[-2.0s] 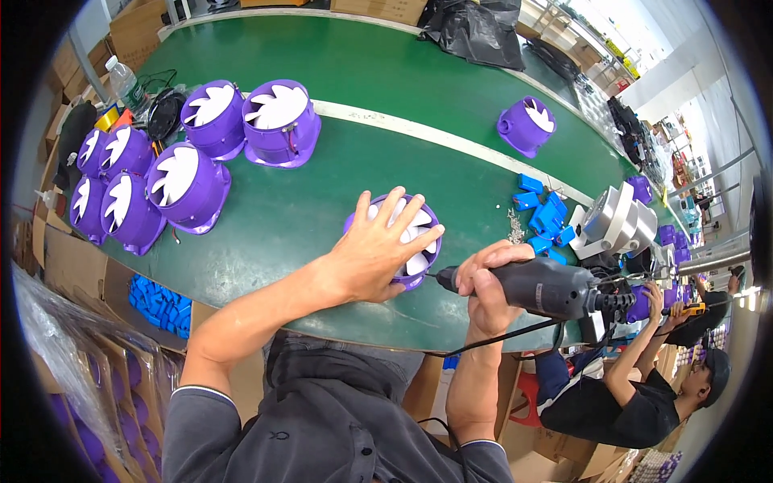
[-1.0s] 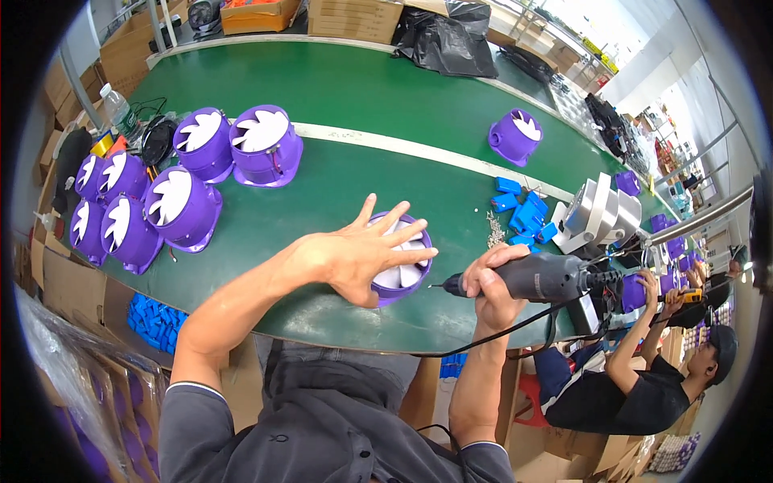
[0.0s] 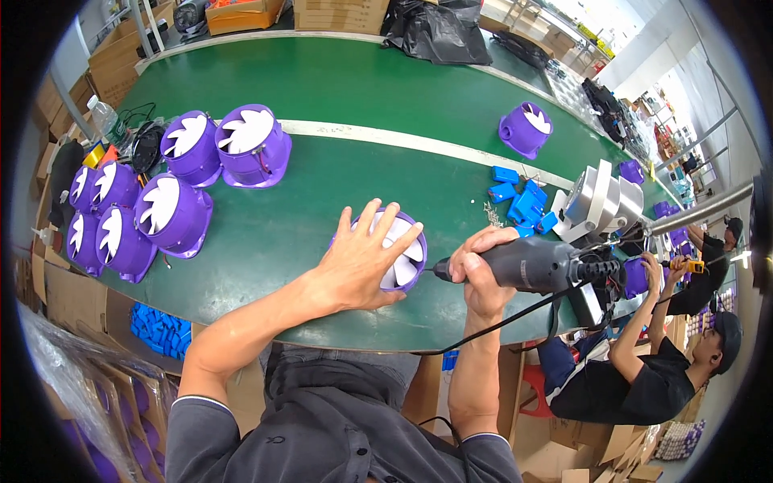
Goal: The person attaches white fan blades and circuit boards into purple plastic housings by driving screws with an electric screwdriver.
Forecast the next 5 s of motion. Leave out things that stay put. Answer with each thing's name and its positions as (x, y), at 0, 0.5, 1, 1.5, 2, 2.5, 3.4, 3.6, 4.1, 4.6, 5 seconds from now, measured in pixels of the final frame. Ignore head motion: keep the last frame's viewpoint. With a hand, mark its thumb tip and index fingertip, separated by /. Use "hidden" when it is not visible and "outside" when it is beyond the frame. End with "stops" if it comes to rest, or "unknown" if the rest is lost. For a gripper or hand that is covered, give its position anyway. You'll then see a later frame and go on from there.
dark gray electric screwdriver: (522, 266) (514, 264) (506, 253) (518, 262) (530, 276) (507, 286) (494, 260) (486, 259) (522, 279) (508, 271) (543, 292)
right hand: (464, 256)/(480, 243) (456, 257)/(478, 243) (451, 248)/(468, 236) (457, 257)/(474, 242) (475, 268)/(499, 254) (448, 278)/(469, 264) (431, 259)/(445, 251) (423, 261)/(441, 253) (460, 274)/(481, 260) (445, 264)/(469, 248) (488, 278)/(512, 266)

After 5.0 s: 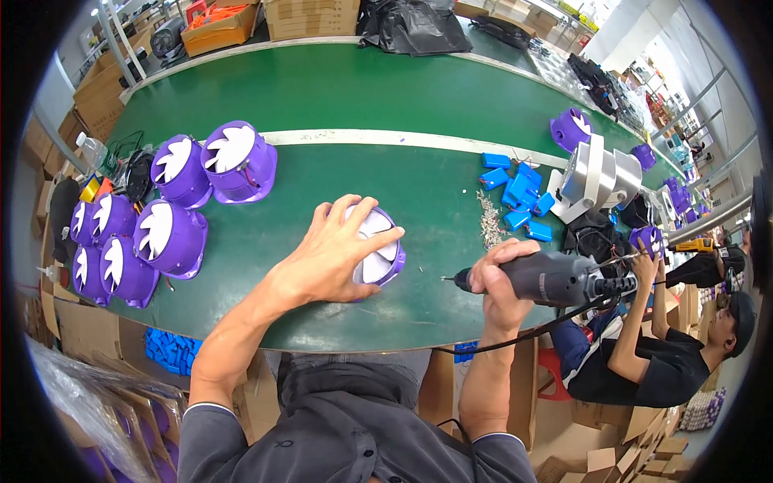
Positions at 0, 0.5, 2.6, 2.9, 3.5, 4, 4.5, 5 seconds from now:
dark gray electric screwdriver: (539, 279) (519, 279) (557, 288) (554, 287) (546, 284) (552, 285) (565, 302) (559, 299)
purple housing with white fan: (366, 248) (403, 262) (338, 250) (387, 235) (346, 265) (323, 222) (336, 116) (327, 134)
left hand: (367, 286)/(400, 234) (352, 290)/(382, 225) (314, 192)/(377, 196) (355, 243)/(346, 154) (334, 278)/(366, 291) (361, 233)/(364, 162) (373, 108)/(349, 73) (307, 84)/(329, 97)
right hand: (481, 271)/(504, 255) (457, 275)/(483, 259) (510, 277)/(532, 264) (507, 277)/(530, 264) (501, 275)/(522, 262) (507, 276)/(527, 262) (524, 291)/(544, 278) (517, 288)/(537, 277)

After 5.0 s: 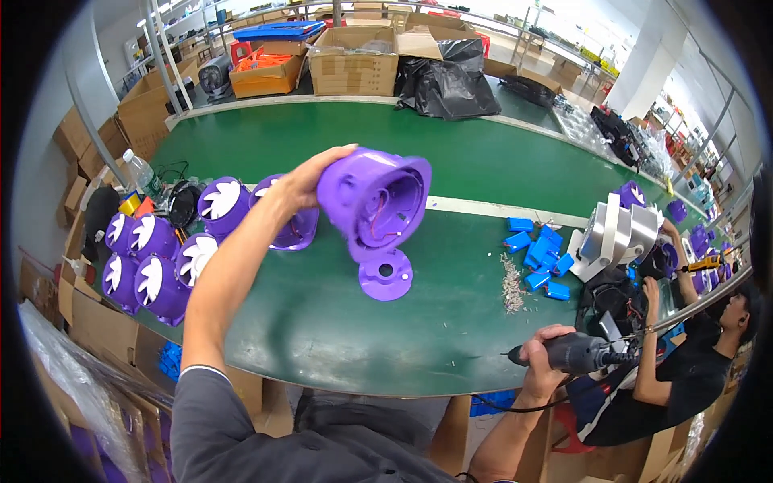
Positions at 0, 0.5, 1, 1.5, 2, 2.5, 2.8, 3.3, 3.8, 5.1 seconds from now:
dark gray electric screwdriver: (569, 354) (570, 362) (569, 357) (566, 358) (535, 349) (496, 351) (479, 342) (466, 317) (508, 332) (483, 296)
purple housing with white fan: (373, 203) (366, 228) (406, 260) (389, 159) stops
purple housing with white fan: (287, 217) (287, 217) (287, 217) (287, 217) (327, 263) (388, 315) (382, 314) (381, 312) (382, 316) (373, 291)
left hand: (355, 150)/(373, 162) (358, 192)/(357, 181) (418, 267)/(418, 213) (342, 167)/(328, 131) (344, 285)/(343, 219) (382, 336)/(406, 276) (382, 338)/(404, 277) (383, 339)/(404, 276) (365, 331)/(408, 277) (402, 321)/(423, 269)
right hand: (531, 343)/(550, 334) (531, 352)/(549, 341) (530, 347)/(549, 336) (526, 349)/(546, 338) (494, 343)/(515, 328) (439, 347)/(461, 331) (427, 336)/(445, 322) (412, 323)/(429, 314) (451, 330)/(467, 318) (428, 295)/(444, 281)

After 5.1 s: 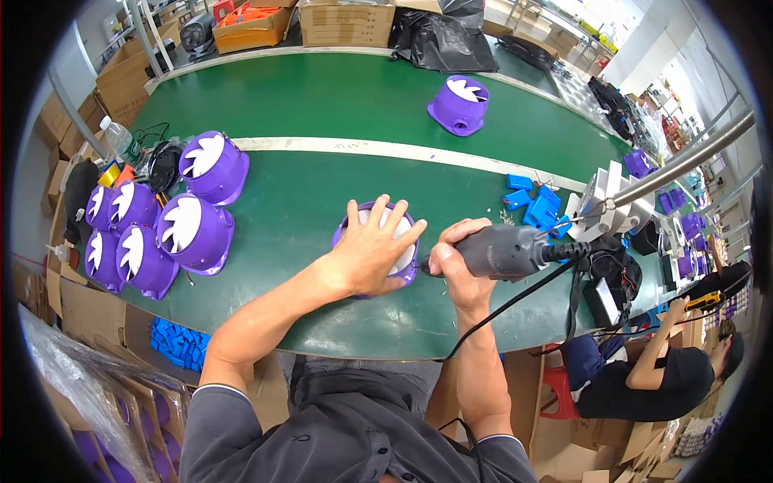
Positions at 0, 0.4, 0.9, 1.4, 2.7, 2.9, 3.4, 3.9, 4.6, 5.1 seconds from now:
dark gray electric screwdriver: (493, 252) (482, 234) (533, 254) (505, 254) (519, 255) (502, 250) (498, 266) (471, 240) (528, 248) (541, 278)
purple housing with white fan: (377, 246) (378, 248) (391, 274) hidden (400, 287) (405, 293) (399, 293) (398, 296) (412, 280) (389, 86)
left hand: (401, 279)/(423, 223) (405, 281)/(415, 216) (376, 307)/(419, 252) unknown
right hand: (434, 250)/(452, 235) (424, 238)/(439, 233) (482, 245)/(498, 237) (449, 249)/(465, 236) (467, 252)/(481, 242) (448, 253)/(462, 241) (440, 270)/(455, 256) (416, 254)/(429, 247) (489, 240)/(500, 236) (503, 266)/(518, 260)

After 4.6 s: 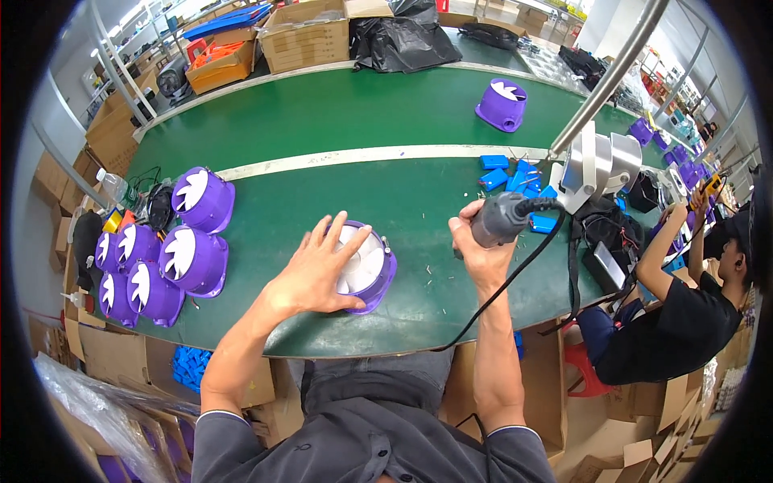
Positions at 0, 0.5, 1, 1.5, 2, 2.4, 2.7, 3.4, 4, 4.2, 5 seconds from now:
dark gray electric screwdriver: (496, 222) (516, 250) (511, 242) (492, 248) (474, 263) (456, 253) (445, 233) (469, 248) (474, 247) (469, 247) (435, 216)
purple housing with white fan: (359, 266) (302, 99) stops
purple housing with white fan: (203, 199) (203, 199) (206, 199) (268, 214) (347, 256) (346, 256) (348, 256) (352, 256) (362, 272) stops
left hand: (357, 305)/(367, 229) (312, 156)/(310, 112) (222, 212)/(190, 181) (287, 227)/(276, 168) (352, 291)/(368, 220) (351, 291)/(367, 222) (353, 291)/(368, 222) (362, 293)/(373, 225) (378, 299)/(387, 239) stops
right hand: (454, 221)/(465, 216) (472, 245)/(488, 236) (466, 240)/(482, 226) (445, 251)/(461, 232) (413, 267)/(432, 247) (397, 259)/(415, 239) (388, 244)/(401, 231) (407, 259)/(420, 243) (413, 250)/(431, 233) (411, 251)/(428, 235) (384, 238)/(394, 228)

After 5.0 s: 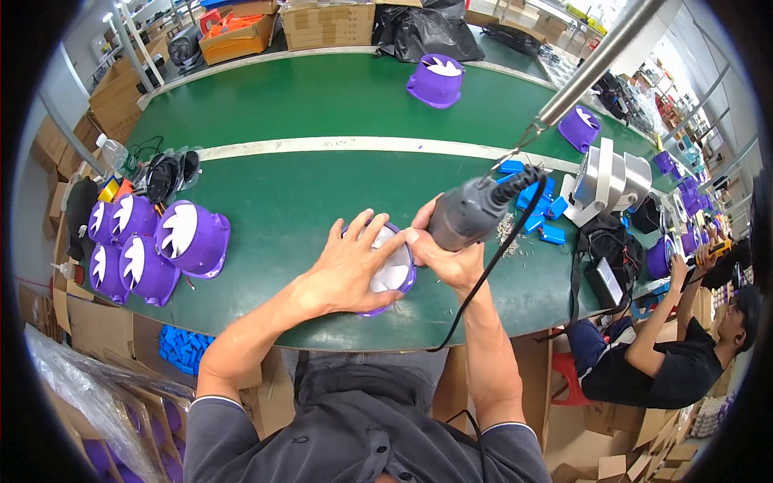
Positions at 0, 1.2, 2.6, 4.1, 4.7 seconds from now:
dark gray electric screwdriver: (464, 217) (509, 268) (517, 269) (481, 221) (477, 234)
right hand: (409, 234)/(421, 225) (444, 271)/(462, 252) (458, 274)/(474, 260) (423, 226)/(439, 217) (422, 236)/(435, 223)

